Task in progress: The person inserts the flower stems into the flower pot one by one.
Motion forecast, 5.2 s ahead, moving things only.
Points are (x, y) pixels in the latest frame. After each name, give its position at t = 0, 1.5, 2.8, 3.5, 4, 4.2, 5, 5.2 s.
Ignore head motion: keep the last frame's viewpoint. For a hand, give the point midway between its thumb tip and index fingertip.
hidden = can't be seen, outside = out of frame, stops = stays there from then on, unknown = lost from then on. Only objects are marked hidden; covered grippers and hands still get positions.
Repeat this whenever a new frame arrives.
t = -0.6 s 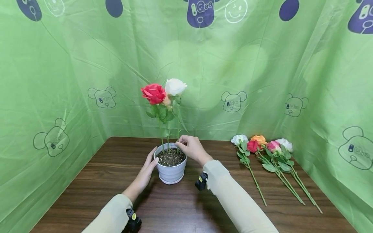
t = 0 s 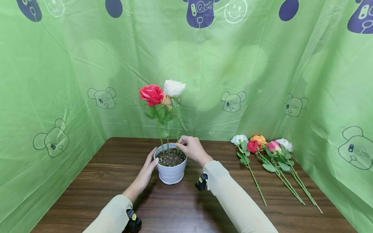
right hand: (176, 146) (178, 143) (220, 162) (247, 171) (253, 178) stops

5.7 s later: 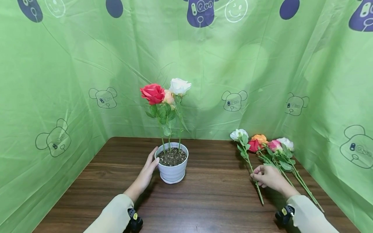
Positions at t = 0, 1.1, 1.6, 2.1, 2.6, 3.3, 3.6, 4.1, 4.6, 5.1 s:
large white rose: (248, 160) (244, 142) (241, 132) (233, 125) (224, 118) (207, 110) (200, 105) (188, 101) (186, 105) (179, 108)
right hand: (253, 177) (247, 165) (241, 159) (232, 154) (221, 149) (205, 143) (198, 138) (187, 133) (179, 133) (173, 136)

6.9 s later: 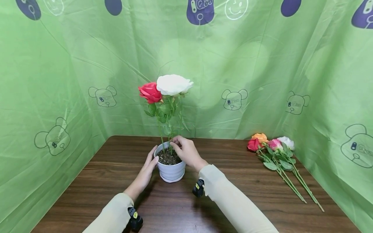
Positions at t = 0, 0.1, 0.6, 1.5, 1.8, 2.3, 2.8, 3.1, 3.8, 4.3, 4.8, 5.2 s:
right hand: (170, 144) (169, 145) (169, 147) (169, 148) (169, 148) (168, 148) (169, 145) (171, 144) (177, 145) (184, 149) (200, 155) (213, 159)

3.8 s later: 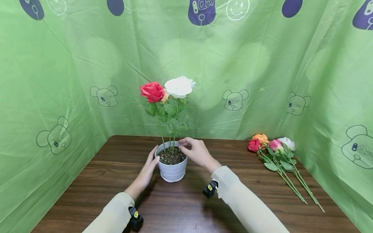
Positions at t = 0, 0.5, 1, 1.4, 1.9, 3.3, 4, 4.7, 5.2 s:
right hand: (178, 145) (185, 148) (201, 155) (214, 159) (235, 164) (285, 175) (285, 180) (284, 180) (281, 178)

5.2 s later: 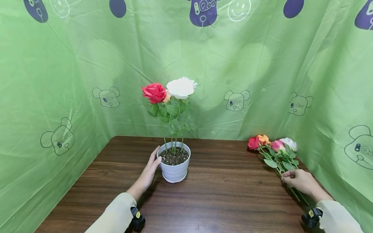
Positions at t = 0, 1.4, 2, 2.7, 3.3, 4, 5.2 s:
red rose: (275, 164) (264, 143) (246, 133) (223, 128) (204, 126) (185, 123) (161, 129)
right hand: (284, 179) (267, 164) (247, 157) (223, 151) (201, 149) (179, 144) (162, 147)

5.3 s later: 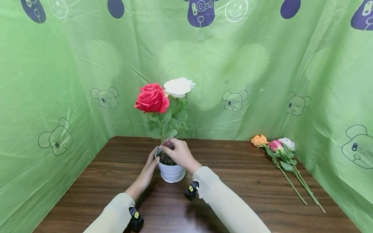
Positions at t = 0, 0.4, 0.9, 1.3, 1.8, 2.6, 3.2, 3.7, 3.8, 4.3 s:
right hand: (160, 147) (160, 148) (161, 150) (161, 152) (161, 153) (161, 154) (160, 154) (163, 153) (165, 153) (175, 151)

